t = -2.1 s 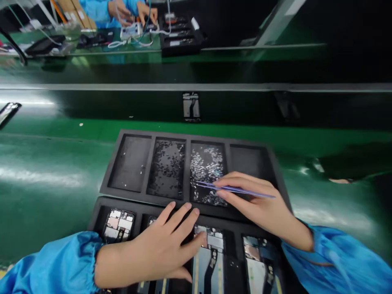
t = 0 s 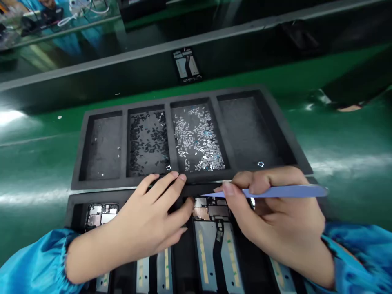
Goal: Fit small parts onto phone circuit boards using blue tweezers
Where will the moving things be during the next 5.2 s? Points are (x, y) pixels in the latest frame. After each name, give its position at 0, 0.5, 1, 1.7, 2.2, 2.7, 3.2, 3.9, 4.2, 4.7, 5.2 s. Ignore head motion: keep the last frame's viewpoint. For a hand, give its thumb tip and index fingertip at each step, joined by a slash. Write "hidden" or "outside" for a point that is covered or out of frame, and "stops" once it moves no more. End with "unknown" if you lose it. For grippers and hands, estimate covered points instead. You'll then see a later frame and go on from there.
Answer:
blue tweezers: (263, 193) (250, 198) (268, 193) (274, 184) (246, 187) (244, 186) (242, 198) (245, 190) (241, 190) (241, 190) (262, 171)
left hand: (183, 224)/(188, 202) (182, 223)/(189, 202) (184, 221)/(193, 201) (180, 221)/(201, 200) (177, 222)/(199, 204) (179, 223)/(191, 202) stops
right hand: (224, 189)/(247, 193) (219, 189)/(231, 199) (230, 185)/(246, 197) (244, 179)/(262, 188) (226, 188)/(235, 192) (225, 186)/(234, 192) (223, 197)/(225, 200) (220, 194)/(223, 202) (216, 194)/(222, 200) (217, 193)/(223, 198) (232, 176)/(234, 184)

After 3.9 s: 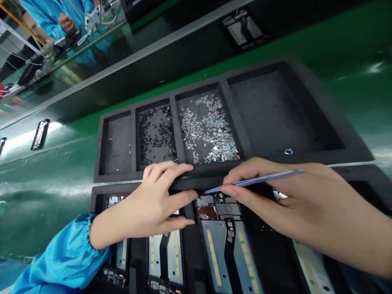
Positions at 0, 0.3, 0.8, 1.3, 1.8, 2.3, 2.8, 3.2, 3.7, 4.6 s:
blue tweezers: (254, 180) (250, 180) (250, 180) (275, 158) (185, 108) (181, 121) (278, 41) (382, 151) (391, 160) (386, 163)
left hand: (191, 219)/(195, 195) (189, 218)/(195, 196) (189, 217)/(197, 197) (189, 217)/(198, 196) (189, 217)/(192, 195) (187, 213)/(190, 195) (190, 224)/(198, 194) (269, 235)/(274, 192) (266, 226)/(281, 194) (259, 216)/(278, 191)
right hand: (224, 185)/(231, 194) (219, 184)/(229, 192) (221, 183)/(230, 189) (237, 165)/(242, 174) (169, 118)/(174, 131) (168, 128)/(171, 136) (227, 90)/(228, 109) (346, 162)/(335, 174) (371, 169)/(340, 181) (381, 172)/(348, 192)

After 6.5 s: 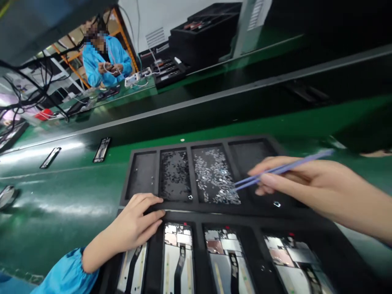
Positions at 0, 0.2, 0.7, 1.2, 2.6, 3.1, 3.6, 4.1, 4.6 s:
blue tweezers: (283, 169) (195, 158) (183, 159) (189, 191) (203, 178) (183, 184) (182, 186) (141, 210) (141, 214)
left hand: (157, 220)/(165, 214) (149, 217)/(156, 215) (130, 212)/(138, 210) (147, 232)/(154, 225) (160, 239)/(168, 226) (150, 236)/(157, 226) (122, 222)/(126, 223) (123, 236)/(126, 224) (124, 245)/(130, 226)
right hand: (261, 177)/(260, 187) (181, 163)/(185, 165) (173, 165)/(179, 170) (174, 189)/(187, 188) (185, 179)/(192, 182) (172, 189)/(175, 191) (172, 190)/(174, 195) (133, 214)/(132, 220) (133, 218)/(132, 222)

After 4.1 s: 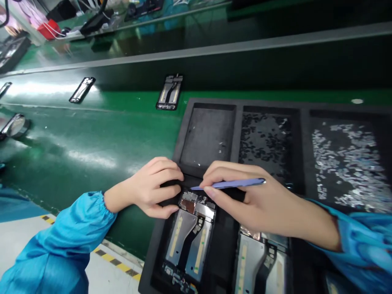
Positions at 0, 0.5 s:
left hand: (177, 209)/(180, 193) (178, 219)/(185, 198)

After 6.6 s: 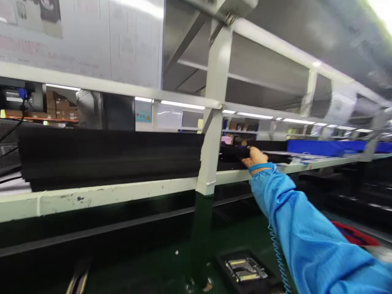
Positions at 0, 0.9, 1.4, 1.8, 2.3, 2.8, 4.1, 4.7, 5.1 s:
open phone with circuit board: hidden (93, 250) outside outside outside outside outside outside outside

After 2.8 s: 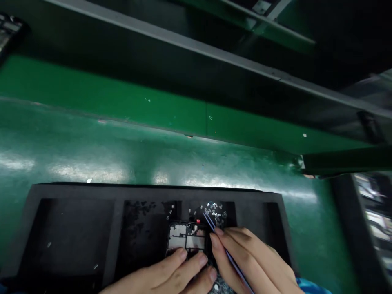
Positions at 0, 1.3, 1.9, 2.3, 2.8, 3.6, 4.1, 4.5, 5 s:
blue tweezers: (230, 256) (237, 277) (241, 271) (249, 271) (192, 193) (200, 192) outside outside (266, 232)
open phone with circuit board: (186, 261) (184, 261) (184, 265) (184, 270) (184, 269) (184, 272) (187, 272) (190, 280) (195, 292)
left hand: outside/(207, 279) outside outside outside outside stops
right hand: (219, 243)/(212, 241) (217, 240)/(214, 243) (216, 238)/(214, 239) (223, 242)/(218, 240) (170, 208)/(185, 212) (180, 209)/(185, 204) outside/(376, 228) outside (241, 249)/(232, 233)

